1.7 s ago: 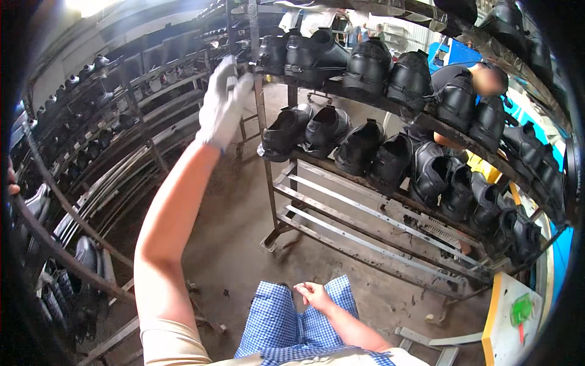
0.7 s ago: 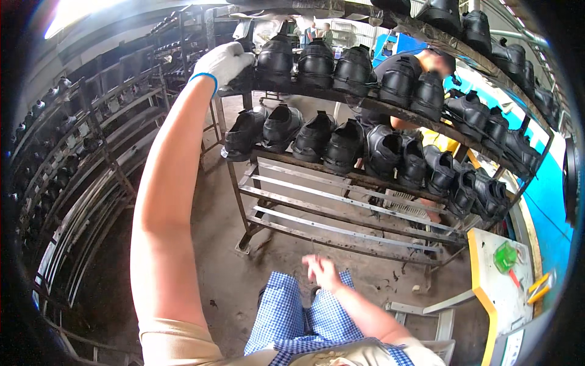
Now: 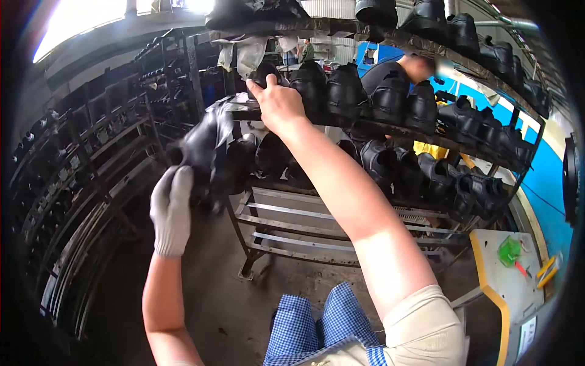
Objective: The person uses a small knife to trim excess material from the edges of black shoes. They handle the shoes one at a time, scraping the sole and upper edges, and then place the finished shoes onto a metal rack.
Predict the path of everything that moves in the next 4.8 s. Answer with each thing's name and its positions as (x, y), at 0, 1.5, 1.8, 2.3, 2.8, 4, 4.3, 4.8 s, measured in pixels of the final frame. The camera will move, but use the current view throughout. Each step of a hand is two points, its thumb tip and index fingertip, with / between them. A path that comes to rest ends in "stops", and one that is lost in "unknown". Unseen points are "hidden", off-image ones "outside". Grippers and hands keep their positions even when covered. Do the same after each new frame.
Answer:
black leather shoe: (205, 157) (376, 341) (367, 341) stops
small trimming knife: hidden (525, 252) (537, 245) (463, 279) (396, 316) (524, 256) (452, 279) (399, 319)
left hand: (180, 169)/(187, 173) (364, 324)/(374, 321) (358, 323)/(367, 318) (358, 319)/(366, 315) (362, 322)/(370, 317) (366, 322)/(371, 315) (370, 319)/(373, 313) (366, 321)/(372, 319)
right hand: (268, 109)/(252, 82) (522, 248)/(521, 251) (532, 243)/(531, 246) (476, 275)/(470, 276) (402, 315)/(400, 313) (529, 250)/(527, 252) (465, 276)/(459, 278) (403, 319)/(402, 317)

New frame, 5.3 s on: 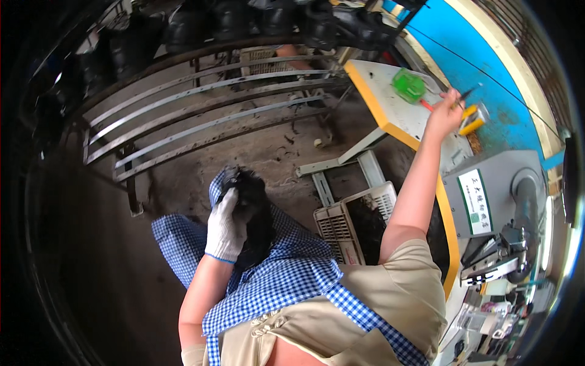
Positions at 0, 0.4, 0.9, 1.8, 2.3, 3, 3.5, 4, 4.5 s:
black leather shoe: (252, 216) (239, 218) (169, 260) (182, 269) (185, 268) (188, 267) (191, 268) (192, 266) (182, 271)
small trimming knife: (463, 97) (436, 87) (172, 218) (177, 226) (173, 225) (177, 222) (182, 223) (177, 229) (170, 236)
left hand: (233, 191)/(240, 184) (215, 207)/(225, 197) (165, 274)/(171, 247) (181, 254)/(191, 247) (182, 254)/(190, 245) (188, 252)/(191, 243) (190, 251)/(198, 243) (189, 253)/(197, 246) (157, 274)/(180, 255)
right hand: (451, 89)/(445, 88) (429, 80)/(439, 88) (185, 272)/(162, 221) (172, 243)/(178, 227) (171, 238)/(182, 229) (174, 238)/(187, 228) (175, 233)/(187, 229) (176, 231)/(188, 230) (169, 256)/(163, 247)

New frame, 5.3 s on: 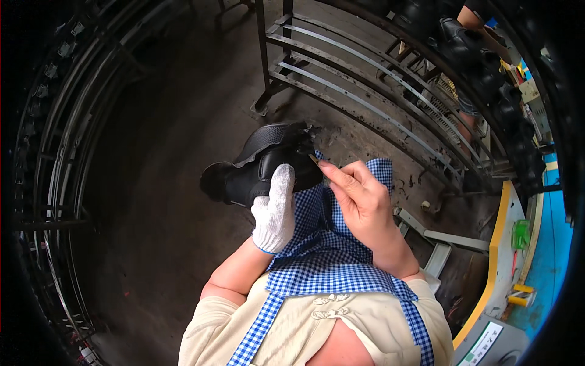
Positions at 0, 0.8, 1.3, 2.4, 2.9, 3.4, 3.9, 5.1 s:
black leather shoe: (261, 167) (257, 173) (254, 165) (261, 182) (278, 151) (292, 165) (300, 220) (278, 140)
small trimming knife: (315, 161) (301, 149) (294, 154) (435, 185) (421, 191) (397, 201) (343, 219) hidden
left hand: (287, 169)/(294, 154) (286, 169)/(284, 151) (271, 164)/(273, 152) (244, 185)/(259, 170) (327, 229)/(319, 224) (262, 151)/(239, 117) (327, 219)/(330, 171) (224, 83)/(236, 76)
right hand: (331, 184)/(322, 162) (312, 174)/(303, 152) (308, 182)/(302, 158) (431, 188)/(438, 188) (343, 199)/(311, 184) (339, 195)/(321, 194) (358, 193)/(351, 188) (333, 202)/(310, 188)

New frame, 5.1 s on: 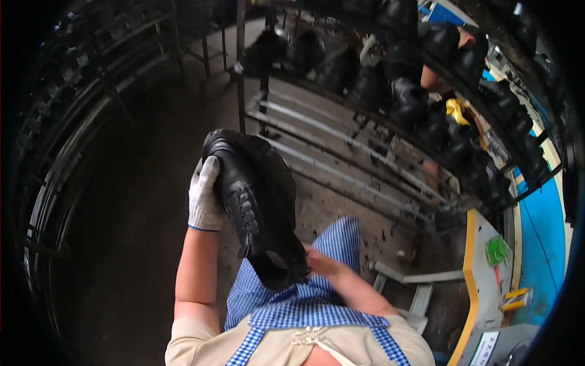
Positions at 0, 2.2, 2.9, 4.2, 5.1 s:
black leather shoe: (256, 206) outside outside outside hidden
small trimming knife: hidden (331, 221) (339, 234) (351, 186) hidden
left hand: (216, 159)/(224, 152) (274, 220)/(274, 211) (244, 240)/(241, 231) outside (461, 61)/(455, 72)
right hand: (304, 257)/(284, 247) (333, 219)/(337, 222) (340, 239)/(346, 242) (350, 186)/(338, 198) (560, 166)/(564, 178)

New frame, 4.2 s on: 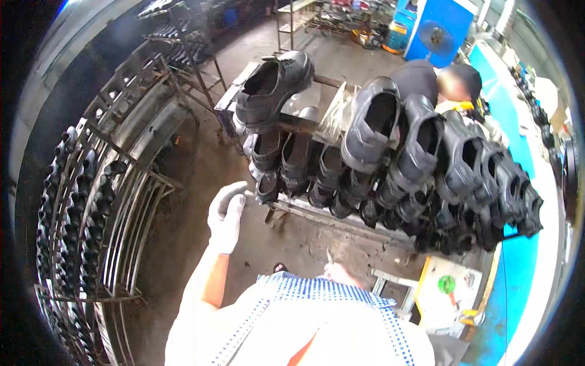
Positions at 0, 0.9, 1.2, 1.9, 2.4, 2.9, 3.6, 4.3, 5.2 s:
small trimming knife: (330, 260) hidden hidden (508, 326) (483, 311) (448, 289) (409, 313) (428, 313) (443, 295)
black leather shoe: (531, 209) (531, 209) (533, 206) (527, 289) (436, 275) (435, 285) (421, 301) (433, 283) (444, 287)
left hand: (244, 202)/(247, 192) (372, 245)/(370, 245) (385, 248)/(382, 250) (429, 260)/(428, 259) (442, 244)/(446, 237) (429, 277)/(446, 257) (412, 310)/(428, 295) (439, 263)/(450, 246) (439, 277)/(436, 279)
right hand: (329, 261)/(323, 267) (522, 223)/(528, 228) (516, 218)/(531, 219) (504, 291)/(516, 311) (396, 324)/(413, 308) (445, 292)/(452, 287) (422, 319)/(430, 314) (417, 310)/(424, 312) (423, 294)/(457, 278)

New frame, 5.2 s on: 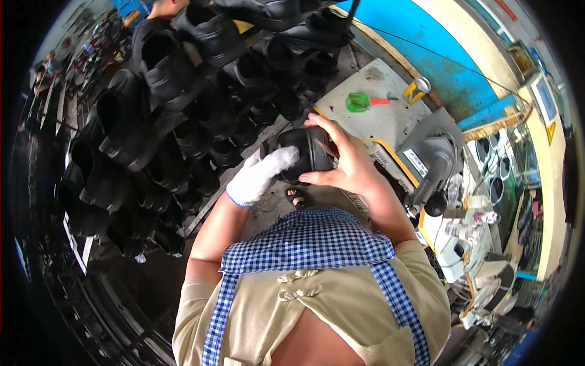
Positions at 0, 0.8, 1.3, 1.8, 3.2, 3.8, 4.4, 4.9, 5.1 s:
small trimming knife: (325, 148) (312, 173) (320, 179) (320, 177) hidden (391, 9) (373, 52) (329, 147) (318, 181)
black leather shoe: (300, 154) (279, 157) (291, 157) (287, 160) (410, 30) outside stops
black leather shoe: outside outside outside outside outside outside (403, 8) (288, 149) (272, 157)
left hand: (290, 147)/(302, 144) (298, 162)/(301, 150) (308, 170)/(308, 150) (311, 178)/(314, 161) (345, 118)/(359, 112) (250, 167)/(252, 162) (267, 164)/(272, 158) (276, 136)/(292, 130) (283, 157)/(291, 144)
right hand: (305, 173)/(313, 119) (319, 158)/(321, 149) (331, 168)/(326, 157) (328, 171)/(335, 160) (405, 71)/(406, 71) outside/(371, 6) (408, 36)/(449, 36) (313, 162)/(312, 116) (310, 156)/(303, 141)

